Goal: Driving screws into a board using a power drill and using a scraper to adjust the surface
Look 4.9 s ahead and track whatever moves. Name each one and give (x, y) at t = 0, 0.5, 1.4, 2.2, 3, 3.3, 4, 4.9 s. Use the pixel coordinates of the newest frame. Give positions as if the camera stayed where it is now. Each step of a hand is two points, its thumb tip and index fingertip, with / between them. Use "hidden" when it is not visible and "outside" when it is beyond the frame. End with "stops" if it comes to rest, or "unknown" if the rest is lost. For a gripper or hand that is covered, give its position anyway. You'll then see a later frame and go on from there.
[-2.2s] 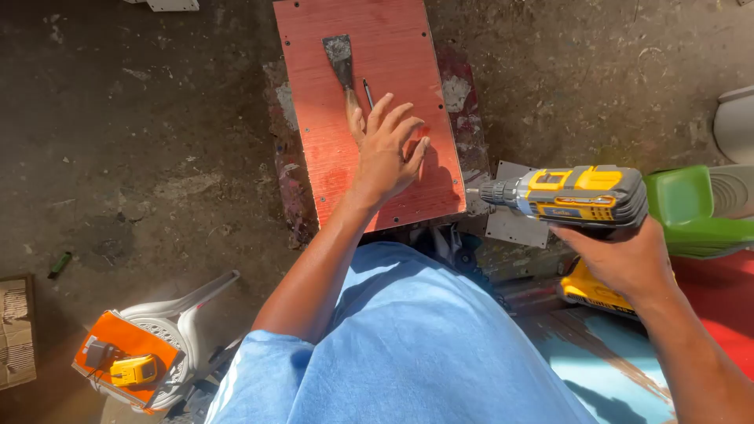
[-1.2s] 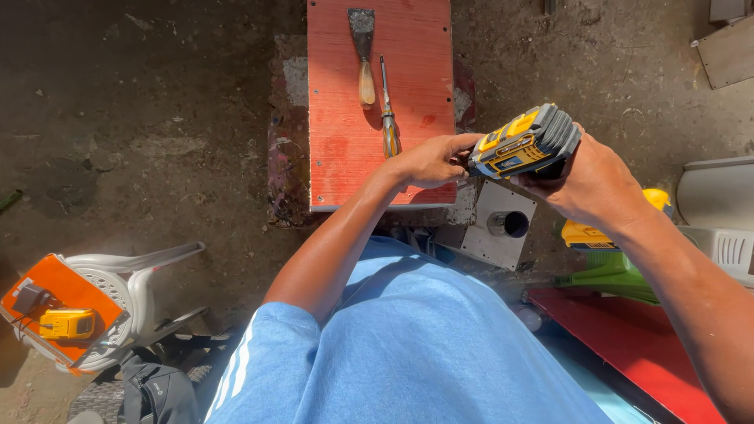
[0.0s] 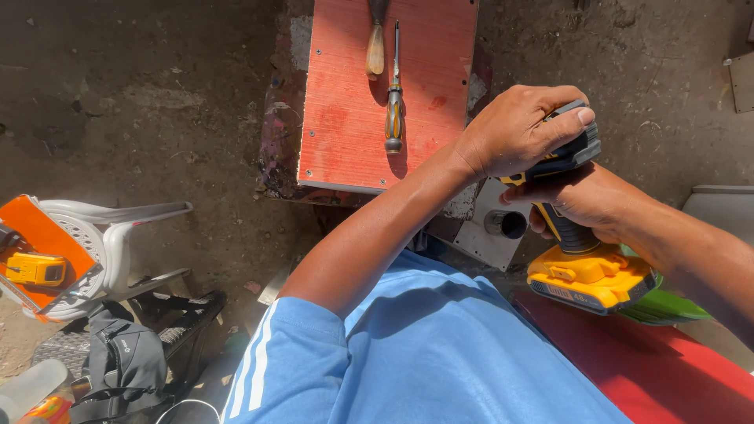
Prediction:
yellow and black cordless drill: (563, 194) (561, 191) (568, 184) (570, 186) (575, 187) (576, 187) (611, 103) (572, 67)
left hand: (588, 112)/(566, 131) (585, 107)/(575, 125) (573, 93)/(569, 111) (576, 93)/(571, 107) (581, 96)/(577, 107) (582, 96)/(578, 107) (445, 174)/(468, 145) (457, 50)/(463, 23)
right hand: (503, 200)/(522, 190) (516, 201)/(509, 179) (518, 199)/(508, 182) (523, 196)/(519, 188) (527, 200)/(519, 187) (523, 197)/(516, 183) (574, 126)/(559, 110) (532, 89)/(538, 88)

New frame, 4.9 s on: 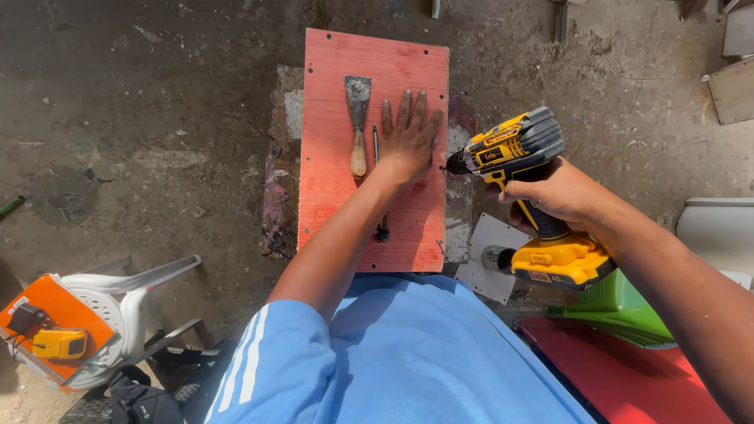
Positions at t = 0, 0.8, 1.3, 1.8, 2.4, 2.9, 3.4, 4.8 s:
yellow and black cordless drill: (528, 179) (524, 172) (512, 154) (522, 157) (519, 152) (526, 145) (529, 146) (588, 172)
left hand: (435, 137)/(438, 113) (427, 138)/(441, 113) (424, 139)/(440, 113) (425, 139)/(440, 114) (428, 139)/(441, 113) (429, 140)/(442, 114) (429, 140)/(442, 114) (426, 176)/(437, 173)
right hand: (497, 197)/(502, 194) (538, 197)/(475, 163) (518, 183)/(508, 161) (521, 185)/(507, 178) (521, 183)/(513, 178) (531, 180)/(516, 177) (534, 181)/(523, 181) (572, 201)/(560, 169)

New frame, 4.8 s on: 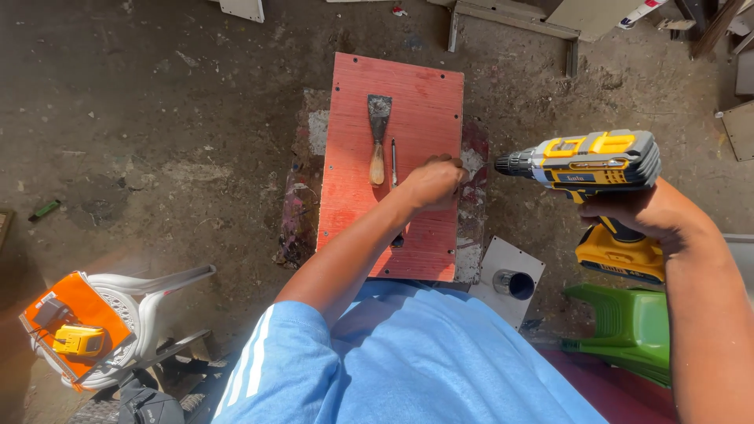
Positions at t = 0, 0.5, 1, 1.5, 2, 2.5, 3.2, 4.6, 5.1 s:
yellow and black cordless drill: (598, 186) (604, 302) (585, 341) (582, 327) (579, 336) (571, 326) (577, 176) (544, 97) (535, 78)
left hand: (442, 190)/(452, 188) (449, 177)/(457, 173) (472, 175)/(442, 188) (464, 156)/(459, 168) (469, 246)/(453, 236) (448, 246)/(441, 254) (437, 128)/(444, 119) (455, 145)/(444, 103) (451, 147)/(442, 102)
right hand: (583, 213)/(572, 183) (583, 305)/(569, 283) (569, 345)/(555, 325) (566, 330)/(552, 311) (561, 337)/(558, 309) (553, 329)/(545, 309) (551, 187)/(554, 170) (542, 123)/(533, 120) (528, 106)/(527, 107)

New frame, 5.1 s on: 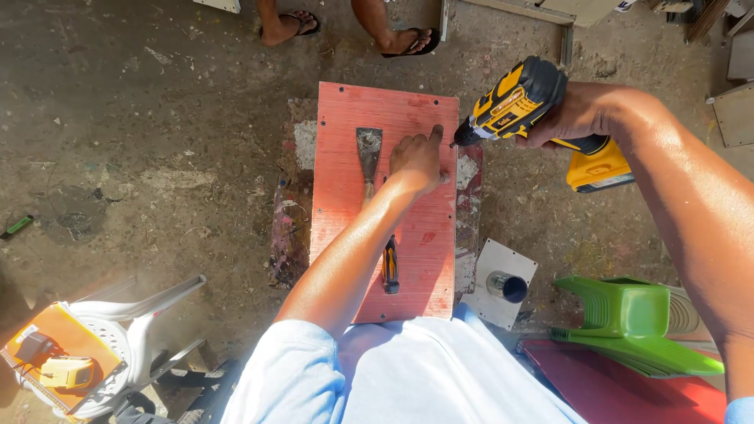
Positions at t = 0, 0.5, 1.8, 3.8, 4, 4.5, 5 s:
yellow and black cordless drill: (538, 118) (538, 123) (550, 116) (644, 163) (607, 141) (526, 91) (525, 85)
left hand: (446, 175)/(436, 126) (436, 170)/(438, 124) (449, 173)/(439, 124) (479, 96)/(465, 123) (430, 91)/(431, 98) (405, 105)/(410, 98) (431, 107)/(418, 97)
right hand: (530, 147)/(529, 148) (528, 152)/(546, 154) (541, 149)/(536, 141) (618, 182)/(610, 170) (580, 166)/(567, 136) (504, 118)/(504, 99) (503, 112)/(497, 96)

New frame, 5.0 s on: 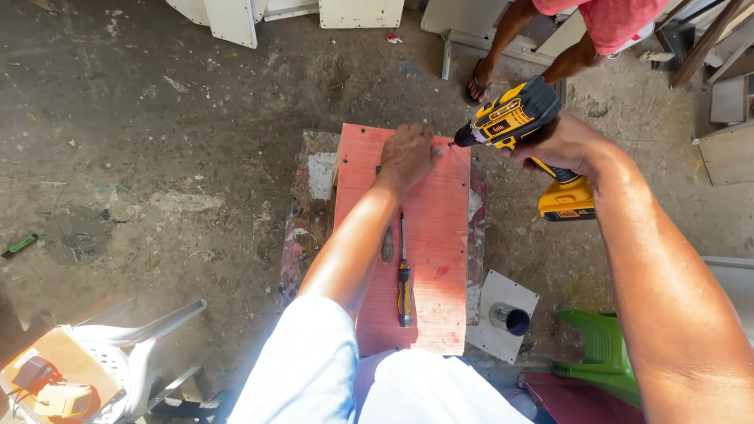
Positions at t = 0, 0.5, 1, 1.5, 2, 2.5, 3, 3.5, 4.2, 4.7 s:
yellow and black cordless drill: (530, 134) (529, 137) (524, 136) (520, 136) (522, 137) (523, 135) (532, 134) (535, 134) (579, 168) (586, 265)
left hand: (442, 148)/(429, 138) (440, 149)/(427, 138) (438, 150)/(426, 137) (439, 148)/(426, 136) (439, 152)/(428, 137) (440, 152)/(428, 138) (441, 150)/(428, 135) (440, 150)/(427, 136) (455, 151)/(448, 138) (476, 128)/(467, 144)
right hand: (510, 158)/(505, 143) (521, 162)/(514, 151) (494, 145)/(493, 141) (502, 158)/(492, 145) (505, 160)/(502, 152) (505, 158)/(499, 149) (510, 156)/(504, 146) (513, 155)/(507, 150) (543, 181)/(537, 175) (561, 264)/(555, 247)

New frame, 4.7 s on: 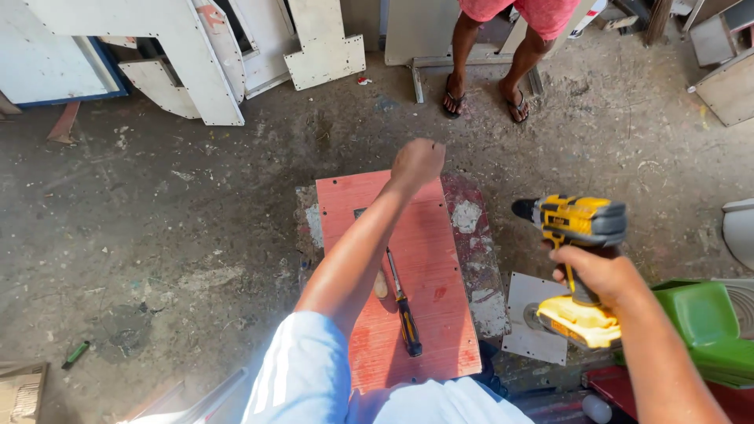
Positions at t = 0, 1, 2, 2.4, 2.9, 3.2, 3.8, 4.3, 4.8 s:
yellow and black cordless drill: (577, 253) (482, 265) (490, 305) stops
metal scraper with wooden handle: (373, 265) (373, 265) (373, 259) (525, 330) (496, 399) (493, 387) (510, 399) (489, 389) (528, 347)
left hand: (436, 151)/(433, 166) (399, 285)/(379, 288) (387, 291)/(377, 285) (476, 352)/(473, 331) (458, 323)/(451, 319) (455, 321)/(450, 318) (454, 317)/(458, 304) (452, 316)/(460, 303) (449, 318)/(454, 309)
right hand: (553, 257)/(545, 242) (480, 283)/(467, 250) (478, 251)/(476, 244) (529, 289)/(515, 285) (488, 348)/(481, 358) (485, 342)/(481, 348) (479, 341)/(484, 355) (481, 332)/(481, 351) (484, 347)/(482, 342)

